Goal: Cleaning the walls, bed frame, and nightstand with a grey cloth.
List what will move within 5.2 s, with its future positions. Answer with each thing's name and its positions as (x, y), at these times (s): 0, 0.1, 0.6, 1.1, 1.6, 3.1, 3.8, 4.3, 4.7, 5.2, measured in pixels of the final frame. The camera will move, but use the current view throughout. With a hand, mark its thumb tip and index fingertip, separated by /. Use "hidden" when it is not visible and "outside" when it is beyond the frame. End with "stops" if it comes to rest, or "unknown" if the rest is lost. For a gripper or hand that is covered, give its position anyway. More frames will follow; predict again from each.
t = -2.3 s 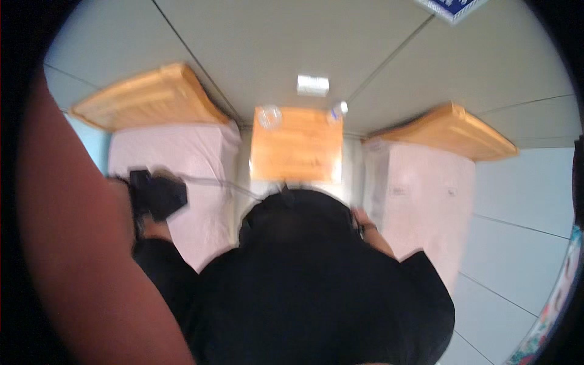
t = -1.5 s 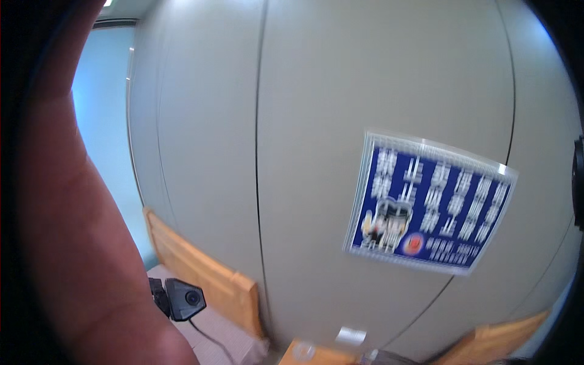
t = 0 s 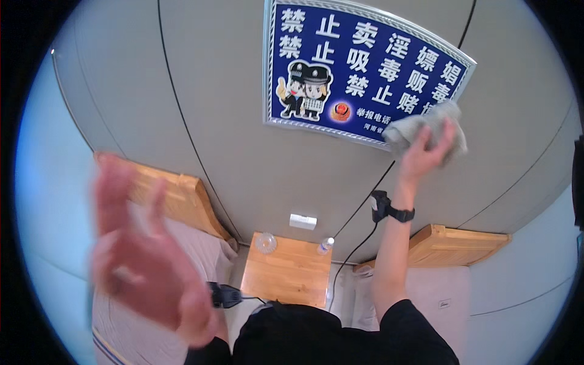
grey cloth: (425, 132) (409, 124) (326, 113) (406, 139) (473, 186) (452, 210) (466, 237) (457, 234) (447, 237) (432, 257)
left hand: (199, 268)/(120, 207) (237, 218)/(201, 162) (316, 144)/(301, 117) (386, 167)/(389, 143) (456, 205)/(466, 193) (445, 222)/(445, 212) (465, 247)/(474, 240) (456, 244)/(464, 240) (443, 248)/(452, 244) (436, 265)/(442, 260)
right hand: (425, 128)/(446, 121) (396, 109)/(411, 92) (300, 128)/(290, 108) (390, 150)/(391, 137) (461, 193)/(472, 184) (451, 223)/(452, 216) (462, 248)/(470, 238) (453, 249)/(460, 237) (445, 253)/(451, 240) (434, 266)/(435, 257)

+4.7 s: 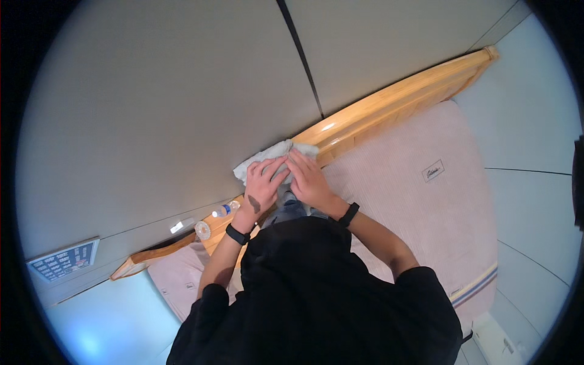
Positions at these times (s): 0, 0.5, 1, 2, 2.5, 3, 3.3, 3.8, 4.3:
grey cloth: (276, 159) (309, 168) (296, 170) (271, 161) (329, 125) (278, 159) (282, 156) (230, 149) (147, 203)
left hand: (274, 185)/(288, 168) (322, 178)/(328, 165) (306, 180)/(313, 166) (266, 188)/(275, 168) (319, 155)/(337, 135) (266, 189)/(277, 172) (274, 180)/(284, 165) (230, 186)/(233, 179) (170, 200)/(156, 209)
right hand: (294, 180)/(287, 158) (328, 173)/(324, 159) (313, 177)/(314, 161) (287, 178)/(276, 161) (355, 135)/(349, 110) (293, 176)/(284, 150) (297, 166)/(290, 148) (243, 164)/(240, 140) (149, 225)/(136, 228)

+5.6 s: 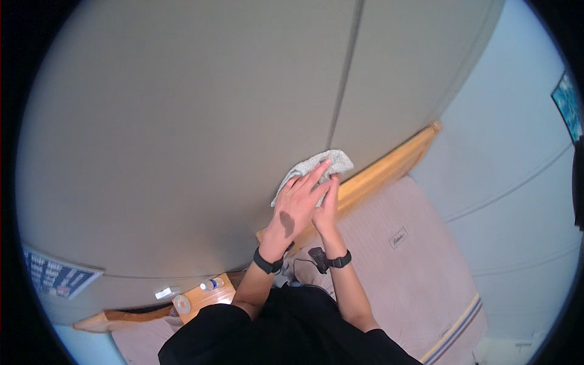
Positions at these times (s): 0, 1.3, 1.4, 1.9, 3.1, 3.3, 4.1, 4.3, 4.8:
grey cloth: (313, 172) (143, 239) (148, 239) (262, 167) (166, 239) (130, 243) (85, 269) (116, 247) (176, 240)
left hand: (317, 196)/(330, 182) (173, 250)/(143, 244) (179, 249)/(148, 245) (282, 198)/(274, 163) (171, 267)/(138, 236) (136, 270)/(110, 237) (98, 287)/(68, 262) (125, 274)/(97, 239) (187, 262)/(186, 232)
right hand: (309, 190)/(331, 168) (156, 271)/(133, 266) (160, 271)/(140, 270) (289, 191)/(281, 166) (209, 250)/(181, 242) (175, 252)/(135, 229) (104, 282)/(77, 264) (143, 260)/(113, 240) (205, 257)/(209, 226)

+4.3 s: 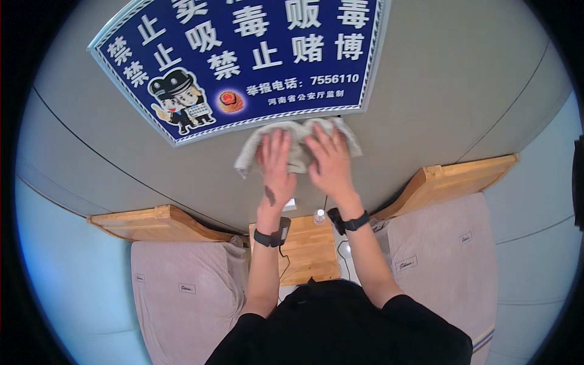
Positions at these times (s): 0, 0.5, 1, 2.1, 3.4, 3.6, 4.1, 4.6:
grey cloth: (297, 145) (331, 160) (291, 195) (300, 265) (269, 260) (273, 279) (284, 266) (319, 263)
left hand: (282, 170)/(286, 133) (341, 174)/(359, 152) (291, 211)/(307, 193) (294, 278)/(301, 269) (267, 275)/(268, 264) (270, 293)/(273, 284) (281, 280)/(284, 269) (314, 277)/(320, 267)
right hand: (316, 161)/(307, 138) (338, 181)/(357, 158) (304, 209)/(317, 190) (310, 277)/(311, 262) (279, 268)/(274, 257) (283, 288)/(278, 278) (298, 273)/(291, 263) (331, 275)/(327, 263)

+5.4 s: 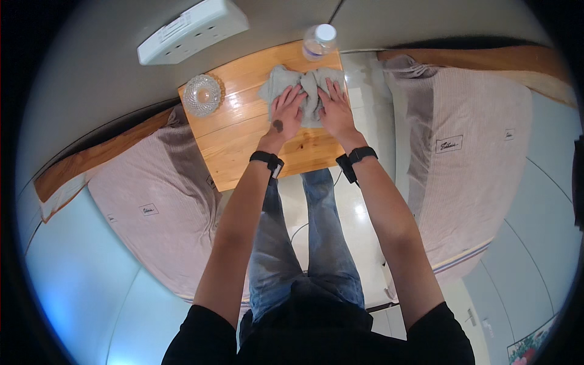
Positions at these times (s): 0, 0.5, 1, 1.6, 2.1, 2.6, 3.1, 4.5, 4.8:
grey cloth: (304, 91) (261, 161) (226, 130) (244, 172) (198, 109) (205, 99) (206, 97) (256, 197) (214, 247)
left hand: (297, 111)/(304, 95) (257, 183)/(261, 169) (224, 154)/(227, 136) (240, 196)/(244, 183) (197, 133)/(198, 123) (211, 121)/(210, 102) (213, 117)/(214, 104) (246, 199)/(247, 190) (204, 256)/(203, 244)
right hand: (323, 109)/(319, 88) (280, 184)/(273, 163) (238, 147)/(233, 123) (264, 190)/(252, 175) (227, 120)/(209, 107) (218, 105)/(215, 91) (224, 103)/(222, 90) (261, 190)/(253, 183) (225, 236)/(215, 231)

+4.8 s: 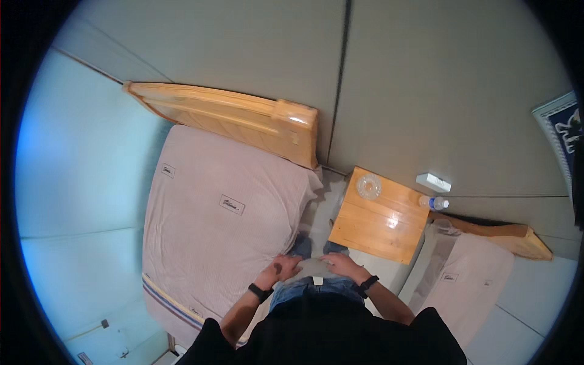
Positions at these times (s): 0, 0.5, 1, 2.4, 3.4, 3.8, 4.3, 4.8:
grey cloth: (312, 268) (270, 250) (276, 174) (261, 109) (237, 125) (272, 137) (295, 113) (257, 107)
left hand: (301, 270)/(303, 262) (258, 261)/(254, 246) (251, 191)/(250, 176) (255, 112)/(258, 97) (236, 131)/(239, 119) (266, 141)/(272, 129) (292, 126)/(303, 107) (254, 112)/(258, 98)
right hand: (328, 266)/(320, 258) (295, 247)/(283, 236) (304, 184)/(298, 173) (290, 124)/(277, 108) (253, 140)/(249, 129) (288, 153)/(286, 143) (325, 132)/(312, 110) (273, 116)/(261, 97)

